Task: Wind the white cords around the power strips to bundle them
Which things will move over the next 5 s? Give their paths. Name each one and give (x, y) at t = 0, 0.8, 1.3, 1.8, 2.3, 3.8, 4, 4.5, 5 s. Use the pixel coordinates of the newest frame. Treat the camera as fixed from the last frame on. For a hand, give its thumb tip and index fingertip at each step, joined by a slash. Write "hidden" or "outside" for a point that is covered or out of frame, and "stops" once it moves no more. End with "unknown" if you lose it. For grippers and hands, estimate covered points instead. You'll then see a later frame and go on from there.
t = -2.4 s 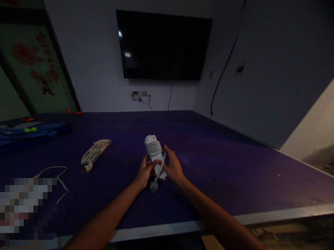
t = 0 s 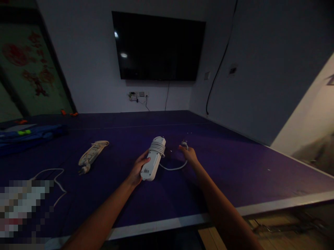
white power strip with blue sockets and cord: (153, 159) (162, 169) (154, 159) (160, 171) (157, 164) (159, 172) (151, 160) (143, 153) (148, 157)
left hand: (151, 158)/(150, 150) (158, 169)/(159, 156) (151, 159)/(151, 150) (155, 170)/(158, 155) (153, 163)/(154, 155) (154, 170)/(156, 155) (148, 159)/(146, 150) (140, 153)/(140, 147) (144, 157)/(144, 146)
right hand: (179, 147)/(180, 150) (186, 146)/(186, 142) unknown

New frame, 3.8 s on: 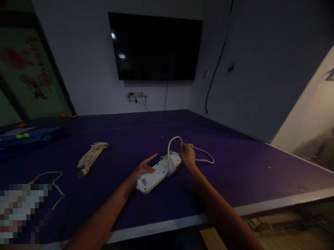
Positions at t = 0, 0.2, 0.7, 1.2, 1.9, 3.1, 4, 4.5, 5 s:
white power strip with blue sockets and cord: (159, 173) (151, 160) (142, 154) (148, 158) (148, 159) (148, 159) (143, 154) (151, 166) (151, 162)
left hand: (154, 171)/(155, 155) (147, 159)/(145, 150) (139, 154)/(139, 147) (143, 157)/(143, 147) (144, 158)/(144, 149) (143, 158)/(144, 148) (139, 154)/(140, 146) (146, 165)/(150, 150) (148, 162)/(147, 151)
right hand: (181, 146)/(179, 148) (188, 146)/(187, 148) (192, 152)/(190, 147) (160, 164)/(160, 163) (194, 144)/(194, 146) (165, 158)/(166, 160) (194, 145)/(195, 144) (166, 157)/(162, 154) (194, 144)/(193, 144)

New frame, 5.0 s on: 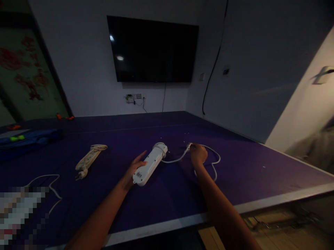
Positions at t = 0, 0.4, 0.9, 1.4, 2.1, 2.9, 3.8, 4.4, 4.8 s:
white power strip with blue sockets and cord: (150, 164) (143, 156) (151, 166) (142, 156) (142, 158) (152, 151) (159, 164) (151, 176) (154, 185)
left hand: (147, 163)/(146, 152) (139, 156)/(139, 149) (146, 165)/(149, 152) (140, 156)/(139, 149) (141, 157)/(137, 150) (145, 164)/(143, 155) (151, 158)/(155, 159) (157, 168)/(158, 168) (159, 182)/(161, 179)
right hand: (192, 145)/(191, 145) (187, 147)/(183, 140) (170, 154)/(168, 157) (195, 144)/(195, 144) (218, 148)/(217, 148) (175, 147)/(172, 150) (169, 149)/(166, 151) (172, 145)/(164, 147) (164, 151)/(160, 162)

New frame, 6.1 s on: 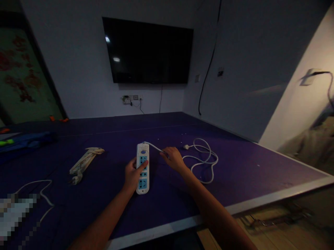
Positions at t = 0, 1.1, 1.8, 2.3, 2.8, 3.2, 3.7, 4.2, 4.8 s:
white power strip with blue sockets and cord: (143, 168) (139, 175) (137, 175) (140, 175) (136, 175) (135, 176) (136, 175) (139, 172) (134, 176)
left hand: (149, 162)/(144, 159) (148, 171)/(146, 168) (146, 162)/(140, 150) (152, 129)/(152, 134) (133, 123)/(133, 122) (133, 124)/(133, 123) (138, 133)/(138, 134) (163, 139)/(154, 121) (105, 119)/(109, 122)
right hand: (160, 155)/(160, 154) (184, 146)/(182, 145) (160, 141)/(153, 129) (152, 125)/(148, 114) (178, 150)/(175, 140) (183, 129)/(182, 132) (187, 113)/(179, 109) (159, 114)/(155, 112) (159, 145)/(154, 135)

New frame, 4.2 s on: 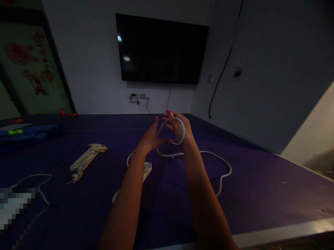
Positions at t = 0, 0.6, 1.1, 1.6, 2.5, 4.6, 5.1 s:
white power strip with blue sockets and cord: (142, 176) (136, 181) (133, 184) (133, 184) (138, 180) (133, 185) (135, 181)
left hand: (172, 142)/(162, 120) (110, 115)/(114, 118) (55, 142)/(61, 134) (111, 121)/(113, 120) (134, 119)/(129, 116) unknown
right hand: (170, 113)/(165, 111) (166, 148)/(161, 136) (156, 172)/(149, 168) (163, 118)/(162, 120) (155, 142)/(150, 134) (128, 148)/(130, 152) (175, 123)/(178, 126)

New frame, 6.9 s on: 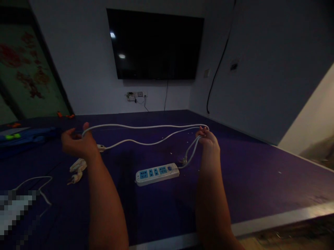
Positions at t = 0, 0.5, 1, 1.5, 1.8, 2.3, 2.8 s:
left hand: (87, 125)/(78, 132) (97, 130)/(86, 131) unknown
right hand: (202, 128)/(206, 129) (205, 128)/(209, 130) (190, 133)/(195, 132) (187, 137)/(188, 136) (195, 141)/(193, 136) (209, 128)/(206, 133) (214, 130)/(207, 136)

